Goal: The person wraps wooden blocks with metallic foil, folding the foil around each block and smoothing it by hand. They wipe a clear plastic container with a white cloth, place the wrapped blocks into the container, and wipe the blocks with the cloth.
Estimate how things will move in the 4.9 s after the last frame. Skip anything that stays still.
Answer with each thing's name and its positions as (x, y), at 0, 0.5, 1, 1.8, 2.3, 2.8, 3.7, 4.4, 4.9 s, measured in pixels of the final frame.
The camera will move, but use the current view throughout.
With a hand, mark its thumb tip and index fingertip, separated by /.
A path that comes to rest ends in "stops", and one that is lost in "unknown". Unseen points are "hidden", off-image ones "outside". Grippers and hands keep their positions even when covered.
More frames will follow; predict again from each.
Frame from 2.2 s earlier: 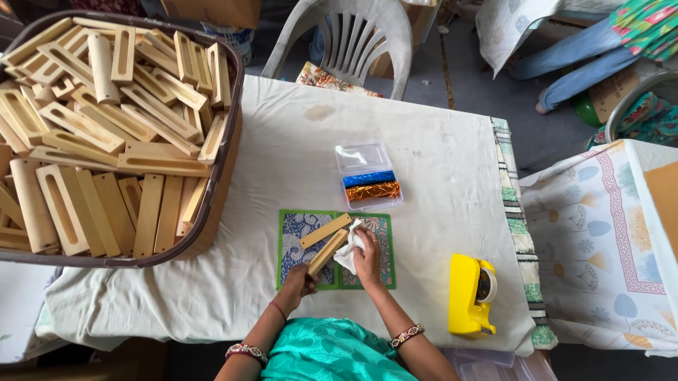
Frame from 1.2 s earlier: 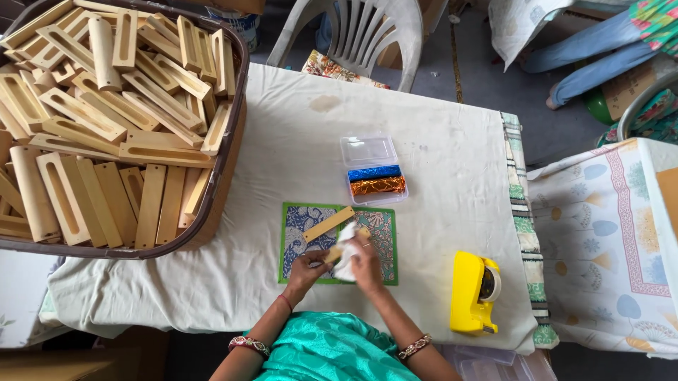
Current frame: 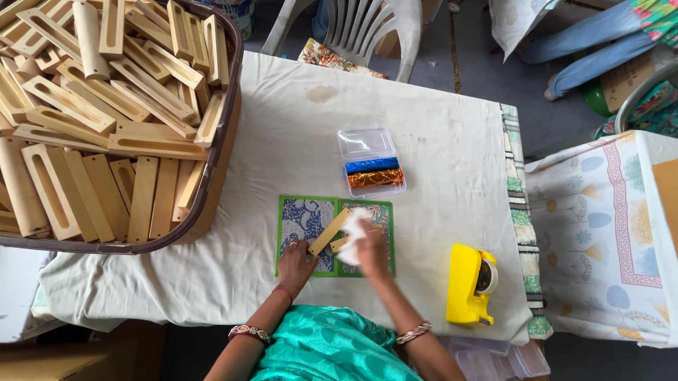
white cloth: (355, 233) (346, 222) (341, 218) (325, 228) (325, 236) (312, 253) (318, 216) (330, 218) (340, 250)
slotted wooden block: (329, 232) (327, 238) (325, 232) (326, 232) (324, 231) (318, 226) (313, 237) (316, 232) (315, 243)
left hand: (316, 259)/(309, 250) (316, 261)/(308, 252) (316, 248)/(317, 257) (313, 258)/(308, 254) (311, 251)/(308, 254) (302, 250)/(308, 261) (300, 251)/(311, 257) (304, 248)/(308, 248) (306, 253)/(298, 240)
right hand: (362, 239)/(360, 221) (352, 232)/(343, 214) (346, 229)/(338, 210) (334, 247)/(319, 230) (334, 251)/(320, 232) (325, 270)/(308, 258) (329, 241)/(316, 219) (336, 235)/(327, 220) (350, 252)/(343, 235)

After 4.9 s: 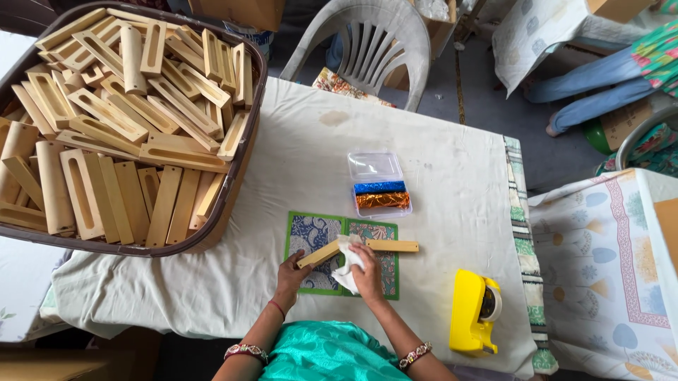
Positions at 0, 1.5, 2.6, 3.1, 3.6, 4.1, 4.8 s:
white cloth: (347, 262) (345, 270) (323, 254) (395, 260) (362, 256) (355, 245) (344, 245)
slotted wooden block: (392, 246) (392, 246) (392, 246) (386, 241) (348, 256) (341, 256) (346, 247)
slotted wooden block: (321, 254) (335, 251) (327, 246) (318, 230) stops
left hand: (312, 264)/(304, 250) (338, 255)/(336, 235) (304, 248)/(308, 244) (302, 236)/(303, 229) (339, 277)/(335, 247) (328, 272)/(327, 260) (330, 261)/(332, 261)
right hand: (357, 265)/(351, 248) (348, 265)/(347, 243) (327, 262)/(321, 243) (398, 253)/(401, 234) (361, 260)/(353, 243) (361, 255)/(355, 231) (350, 263)/(343, 246)

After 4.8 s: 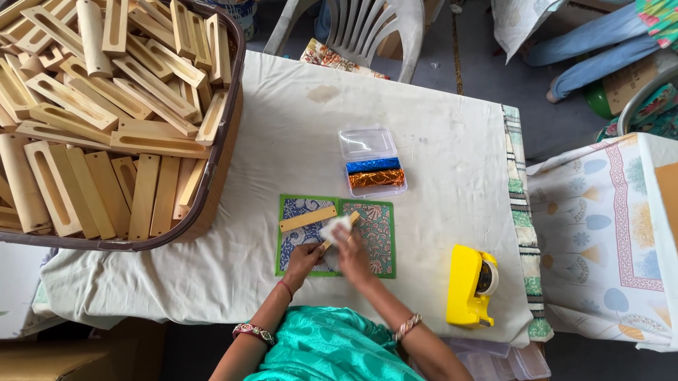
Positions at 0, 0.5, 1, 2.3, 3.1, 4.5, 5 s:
white cloth: (336, 230) (352, 227) (346, 225) (336, 255) (353, 242) (328, 233) (340, 232)
slotted wooden block: (338, 232) (331, 237) (332, 237) (332, 233) (334, 234) (317, 240) (319, 231)
left hand: (322, 246)/(325, 246) (312, 245)/(321, 245) (319, 248)/(325, 251) (317, 251)/(321, 242) (321, 251)/(315, 230) (319, 246)/(306, 215) (309, 251)/(304, 227)
right hand: (342, 247)/(335, 231) (363, 230)/(358, 212) (352, 233)/(339, 223) (343, 264)/(327, 252) (363, 240)/(358, 225) (327, 237)/(321, 223) (348, 229)/(353, 214)

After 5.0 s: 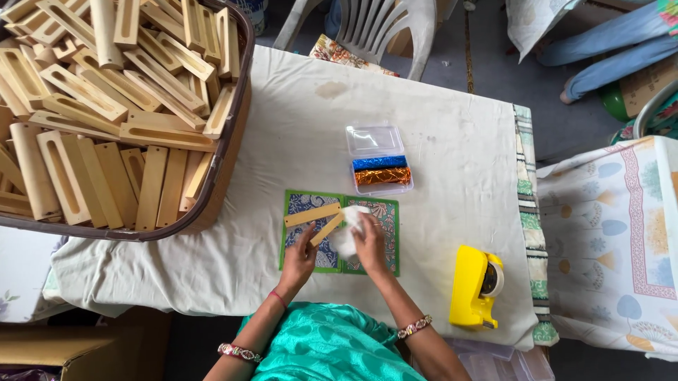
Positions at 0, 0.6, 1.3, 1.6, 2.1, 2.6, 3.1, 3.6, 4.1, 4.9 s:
white cloth: (349, 231) (353, 224) (339, 235) (355, 227) (337, 269) (352, 233) (355, 234) (423, 249) stops
slotted wooden block: (327, 229) (327, 235) (327, 245) (333, 241) (335, 239) (329, 253) (334, 242) (332, 242) (323, 241) (320, 245)
slotted wooden block: (312, 215) (312, 215) (312, 215) (312, 215) (312, 215) (312, 215) (312, 215) (312, 215) (323, 225) (318, 239)
left hand: (316, 248)/(312, 224) (318, 253)/(311, 233) (314, 253)/(319, 248) (317, 249)/(324, 255) (330, 252)/(327, 261) (317, 249)/(323, 261) (316, 244)/(322, 258) (307, 242)/(318, 251) (286, 242)/(313, 246) (309, 242)/(315, 246)
right hand: (356, 228)/(362, 213) (360, 231)/(355, 215) (341, 260)/(329, 240) (358, 238)/(352, 218) (347, 270)/(334, 255) (351, 248)/(345, 236) (357, 248)/(347, 235) (375, 230)/(374, 215) (334, 233)/(328, 217) (334, 246)/(322, 230)

